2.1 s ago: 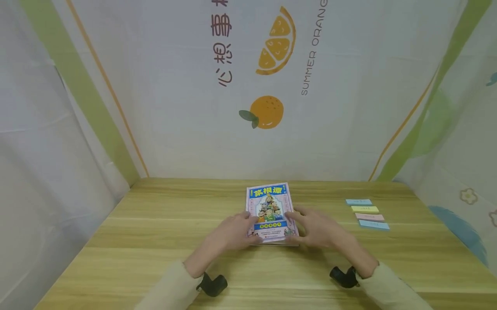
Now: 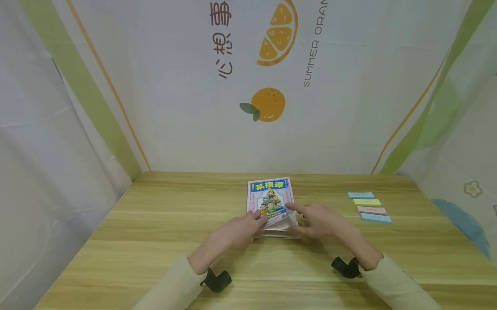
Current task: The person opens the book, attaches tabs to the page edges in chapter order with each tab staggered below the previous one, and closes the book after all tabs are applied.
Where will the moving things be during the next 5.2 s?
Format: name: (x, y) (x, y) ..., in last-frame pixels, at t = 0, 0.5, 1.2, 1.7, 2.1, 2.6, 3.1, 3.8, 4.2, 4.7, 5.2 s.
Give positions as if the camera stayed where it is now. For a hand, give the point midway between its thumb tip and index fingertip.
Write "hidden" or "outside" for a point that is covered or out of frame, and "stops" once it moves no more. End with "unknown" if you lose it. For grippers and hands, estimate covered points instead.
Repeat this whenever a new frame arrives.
left hand: (261, 229) (263, 226) (262, 231) (262, 227) (261, 224) (263, 225) (272, 226) (272, 207) (266, 190) (260, 185) (247, 195)
right hand: (283, 220) (283, 217) (281, 222) (281, 222) (283, 216) (286, 205) (290, 194) (281, 199) (272, 200) (261, 209) (257, 219)

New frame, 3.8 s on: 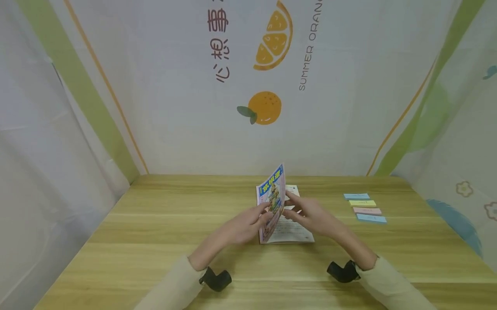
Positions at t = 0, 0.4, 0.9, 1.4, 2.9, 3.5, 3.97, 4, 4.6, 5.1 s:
illustrated paperback book: (278, 211) (277, 211) (275, 211) (269, 210) (260, 213) (266, 208) stops
left hand: (269, 208) (263, 191) (257, 186) (245, 196) (242, 222) (248, 216) stops
right hand: (278, 201) (269, 201) (258, 210) (254, 220) (255, 229) (261, 223) (265, 206) (265, 203) (265, 185) (264, 187)

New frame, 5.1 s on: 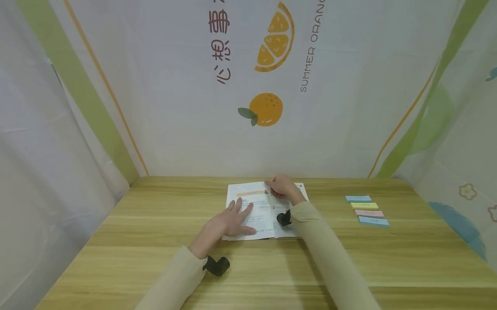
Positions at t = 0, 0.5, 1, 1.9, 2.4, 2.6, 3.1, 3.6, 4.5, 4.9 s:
right hand: (265, 189) (264, 190) (266, 200) (272, 222) (273, 235) (273, 237) (275, 241) (275, 241) (286, 201) (304, 188)

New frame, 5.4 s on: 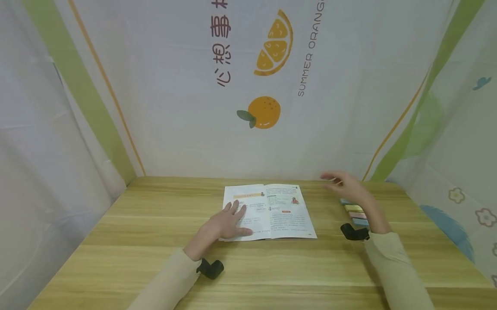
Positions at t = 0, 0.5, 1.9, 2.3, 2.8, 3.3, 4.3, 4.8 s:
blue sticky tab pad: (352, 201) (352, 201) (352, 200) (351, 199) (351, 197) (348, 191) (321, 179) (303, 183)
right hand: (319, 182) (341, 188) (352, 202) (352, 202) (351, 200) (348, 194) (321, 183) (303, 186)

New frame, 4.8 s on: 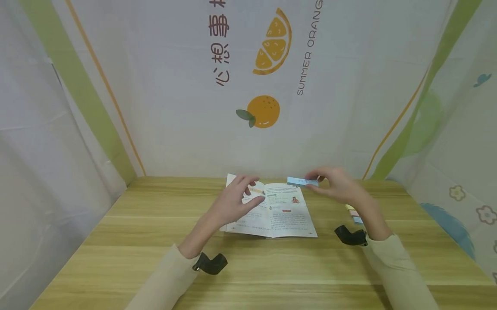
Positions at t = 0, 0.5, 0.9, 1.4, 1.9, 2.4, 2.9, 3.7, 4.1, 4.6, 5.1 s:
blue sticky tab pad: (303, 182) (282, 194) (278, 200) (275, 199) (275, 200) (274, 201) (274, 201) (272, 201) (271, 201) (271, 201) (267, 196)
single blue sticky tab: hidden hidden hidden hidden hidden hidden hidden (273, 198) (273, 197) (273, 196) (278, 186)
left hand: (258, 190) (269, 196) (270, 205) (268, 204) (268, 206) (266, 206) (266, 206) (265, 205) (265, 205) (264, 204) (260, 199)
right hand: (303, 185) (285, 198) (279, 204) (280, 202) (281, 200) (283, 201) (282, 202) (281, 202) (281, 200) (281, 198) (289, 186)

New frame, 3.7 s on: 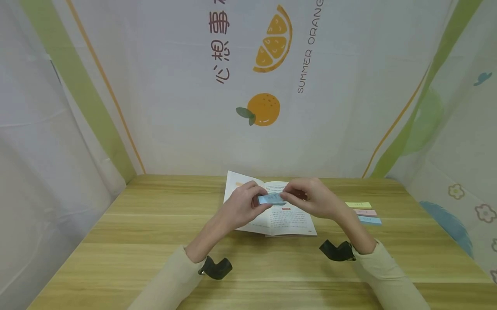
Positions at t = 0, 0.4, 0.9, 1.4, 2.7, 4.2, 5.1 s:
blue sticky tab pad: (272, 200) (271, 199) (270, 200) (267, 194) (218, 173) (184, 198) (185, 198)
single blue sticky tab: (273, 196) (273, 196) (273, 194) (278, 184) (282, 181) (283, 181) (291, 175)
left hand: (265, 203) (265, 203) (264, 202) (260, 197) (211, 174) (175, 201) (177, 186)
right hand: (281, 200) (281, 199) (281, 196) (289, 185) (292, 182) (294, 183) (300, 177)

